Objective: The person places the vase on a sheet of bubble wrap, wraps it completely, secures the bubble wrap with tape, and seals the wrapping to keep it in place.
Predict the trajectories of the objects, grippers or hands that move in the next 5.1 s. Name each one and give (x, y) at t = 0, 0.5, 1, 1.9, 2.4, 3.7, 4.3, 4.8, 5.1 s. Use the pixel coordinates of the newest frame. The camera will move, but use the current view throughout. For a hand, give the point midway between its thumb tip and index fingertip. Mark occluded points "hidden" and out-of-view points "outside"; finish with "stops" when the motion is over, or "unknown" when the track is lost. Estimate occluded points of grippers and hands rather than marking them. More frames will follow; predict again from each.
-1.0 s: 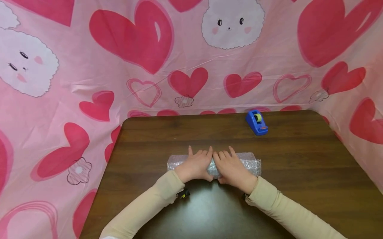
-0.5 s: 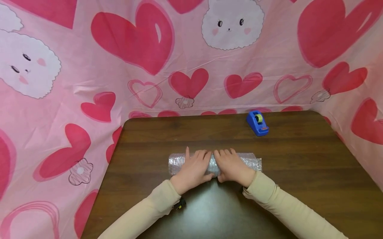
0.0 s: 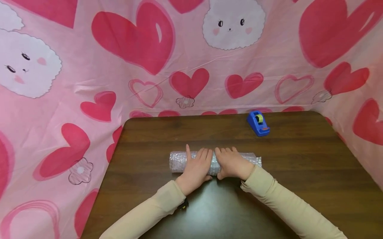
left hand: (213, 166) (213, 165) (212, 167) (213, 170) (211, 168) (212, 169) (212, 165) (212, 161) (211, 153)

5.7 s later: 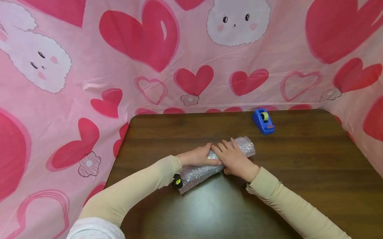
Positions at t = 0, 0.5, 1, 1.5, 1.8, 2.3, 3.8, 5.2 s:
bubble-wrapped vase: (217, 163) (216, 163) (215, 159) (217, 154) (218, 154) (219, 154) (219, 157) (212, 155)
right hand: (218, 160) (219, 158) (239, 144) (260, 135) (261, 137) (242, 152) (266, 131) (270, 123)

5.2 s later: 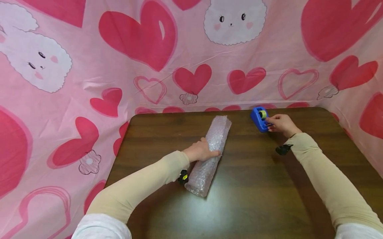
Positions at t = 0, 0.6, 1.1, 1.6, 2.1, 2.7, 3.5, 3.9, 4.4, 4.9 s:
piece of clear tape: (265, 121) (267, 125) (268, 125) (269, 124) (268, 126) (267, 129) (267, 130) (267, 133) (258, 133) (251, 131)
right hand: (268, 121) (275, 129) (273, 127) (274, 123) (273, 127) (269, 130) (269, 131) (269, 132) (263, 135) (252, 130)

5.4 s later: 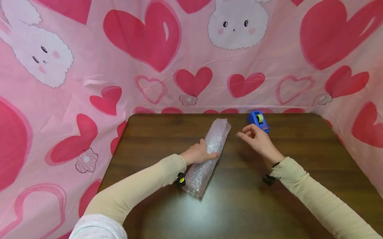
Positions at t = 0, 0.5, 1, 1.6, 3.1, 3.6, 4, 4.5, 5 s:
piece of clear tape: (238, 134) (227, 137) (219, 134) (217, 145) (218, 152) (218, 152) stops
right hand: (242, 133) (230, 137) (219, 134) (217, 144) (221, 152) (221, 154) (222, 155) (222, 157) (226, 155)

